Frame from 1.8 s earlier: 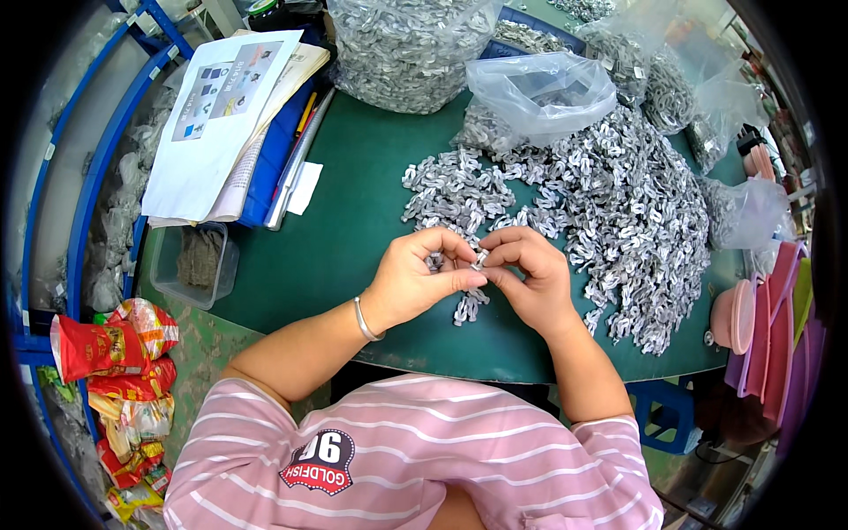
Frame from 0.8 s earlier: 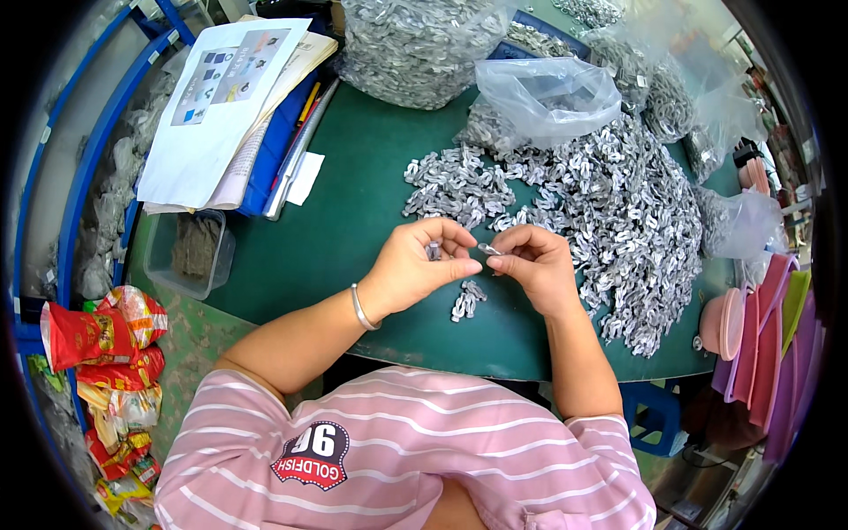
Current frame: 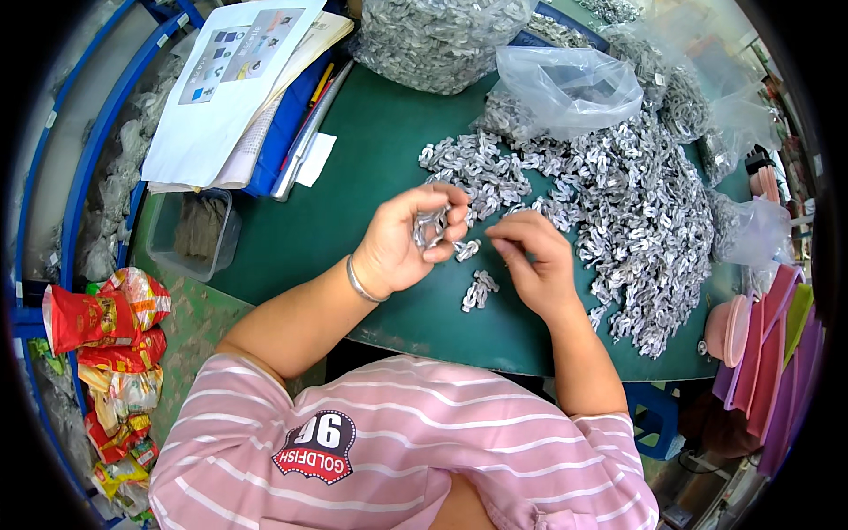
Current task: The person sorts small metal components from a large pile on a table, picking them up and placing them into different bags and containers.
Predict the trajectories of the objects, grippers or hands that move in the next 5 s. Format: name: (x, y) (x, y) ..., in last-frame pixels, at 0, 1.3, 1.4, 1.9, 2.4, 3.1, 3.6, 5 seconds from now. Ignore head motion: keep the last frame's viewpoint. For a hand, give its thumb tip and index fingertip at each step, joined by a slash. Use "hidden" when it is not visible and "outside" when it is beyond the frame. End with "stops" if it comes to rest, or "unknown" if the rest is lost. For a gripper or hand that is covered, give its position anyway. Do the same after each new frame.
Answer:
handful of small metal parts: (429, 228) (432, 235) (427, 240) (448, 241) (434, 232) (453, 243) (450, 248) (437, 243)
left hand: (443, 193)/(460, 202) (448, 193)/(452, 208) (452, 199)/(453, 208) (487, 249)/(486, 232) (460, 203)/(467, 210) (488, 253)/(486, 257) (475, 249)/(476, 241) (462, 227)/(464, 219)
right hand: (495, 245)/(495, 237) (487, 244)/(488, 235) (485, 248)/(487, 239) (497, 250)/(501, 238) (488, 287)/(489, 266) (505, 256)/(510, 241) (490, 284)/(495, 262) (489, 288)/(491, 277)

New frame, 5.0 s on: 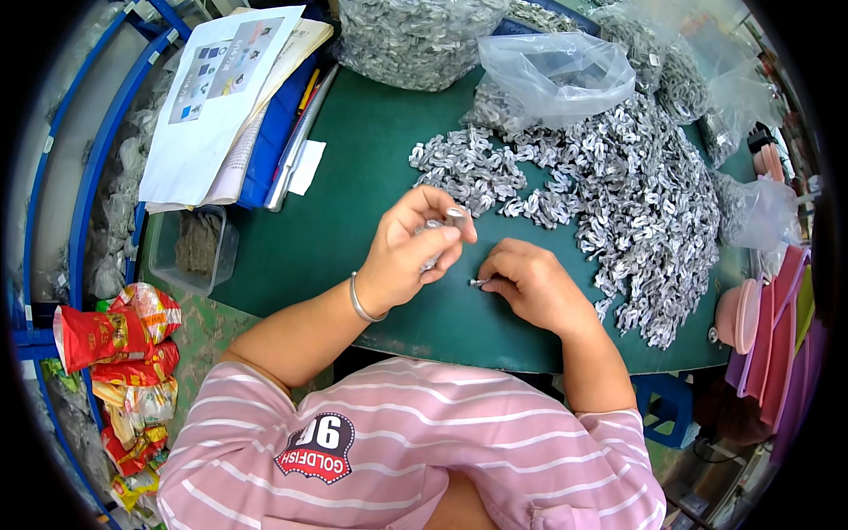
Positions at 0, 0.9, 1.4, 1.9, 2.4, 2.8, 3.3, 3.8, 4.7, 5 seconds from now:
handful of small metal parts: (431, 245) (438, 231) (404, 222) outside hidden hidden hidden hidden hidden hidden
handful of small metal parts: hidden hidden hidden hidden hidden hidden (462, 206) (447, 226) (454, 235) (426, 215)
small cluster of metal parts: hidden hidden (474, 245) (486, 263) stops
left hand: (455, 227)/(456, 218) (467, 233)/(464, 222) (405, 166)/(419, 192) outside outside (492, 223)/(490, 229) (471, 207)/(469, 193) (490, 235)/(485, 225) (482, 244)/(482, 231) (435, 192)/(444, 185)
right hand: (489, 287)/(490, 276) (472, 231)/(449, 206) (505, 222)/(508, 211) (502, 233)/(503, 226) (508, 226)/(512, 219) (507, 227)/(509, 222) (538, 222)/(533, 214) (511, 250)/(515, 236) (509, 224)/(503, 216) (502, 225)/(503, 217)

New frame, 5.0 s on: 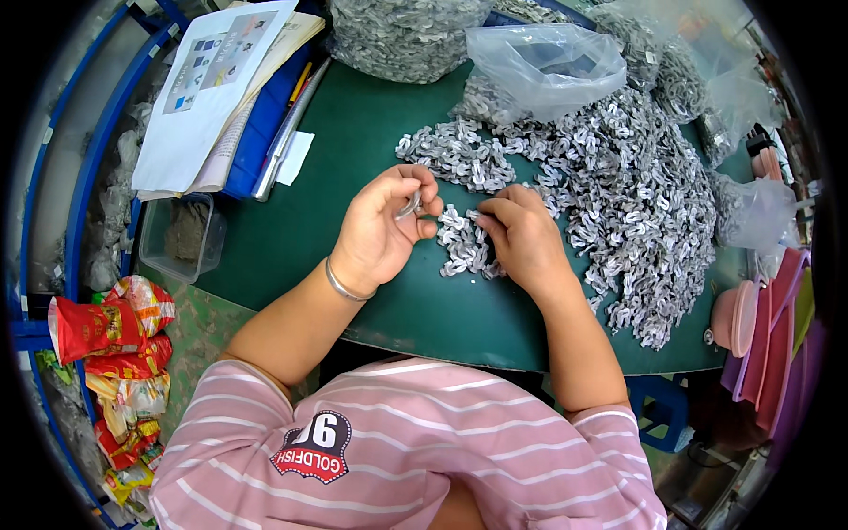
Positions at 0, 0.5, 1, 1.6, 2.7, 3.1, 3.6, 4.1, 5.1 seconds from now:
handful of small metal parts: (409, 205) (436, 218) (431, 208) (445, 223) (436, 220) (430, 234) (416, 223) (440, 227) (446, 225)
left hand: (419, 182)/(428, 176) (474, 228)/(470, 224) (462, 223)/(461, 210) (478, 226)/(476, 232) (476, 224)/(476, 223) (469, 227)/(461, 220) (427, 177)/(437, 185) (482, 232)/(479, 214) (482, 226)/(478, 227)
right hand: (490, 219)/(491, 211) (492, 224)/(493, 218) (483, 238)/(492, 219) (485, 237)/(490, 238) (493, 233)/(498, 217) (473, 249)/(456, 230) (484, 232)/(487, 218) (498, 224)/(494, 215) (493, 218)/(488, 206)

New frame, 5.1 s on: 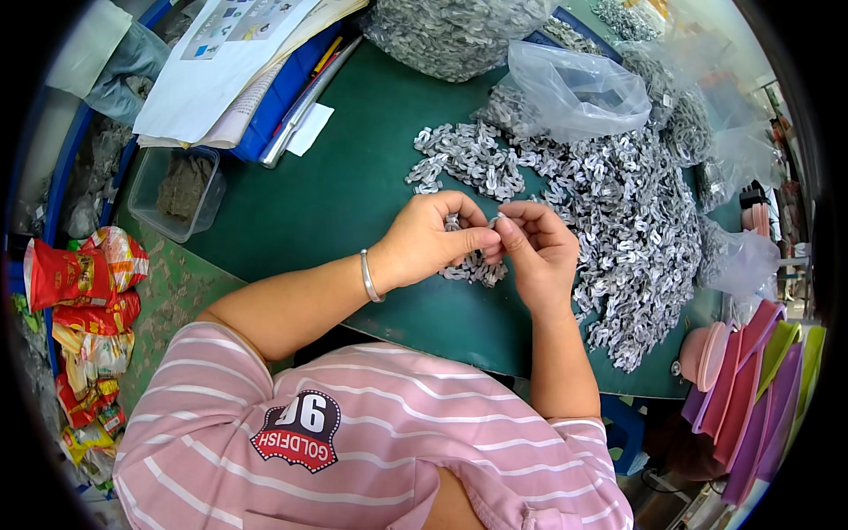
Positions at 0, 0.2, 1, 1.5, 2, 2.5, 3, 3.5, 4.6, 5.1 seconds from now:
handful of small metal parts: (453, 223) (438, 194) (436, 208) (437, 213) (413, 201) (435, 212) (435, 236) (420, 207) (436, 212) outside
left hand: (489, 230)/(484, 230) (469, 195)/(472, 190) (478, 216)/(469, 219) (474, 223)/(475, 217) (422, 146)/(427, 167) (475, 213)/(467, 220) (467, 197)/(481, 208) (445, 167)/(445, 176) (471, 221)/(473, 212) outside
right hand: (502, 223)/(498, 211) (518, 212)/(512, 199) (492, 230)/(500, 223) (492, 237)/(515, 221) (476, 216)/(475, 203) (490, 220)/(495, 212) (489, 230)/(506, 220) (468, 241)/(472, 232) (488, 244)/(499, 231) (497, 226)/(500, 221)

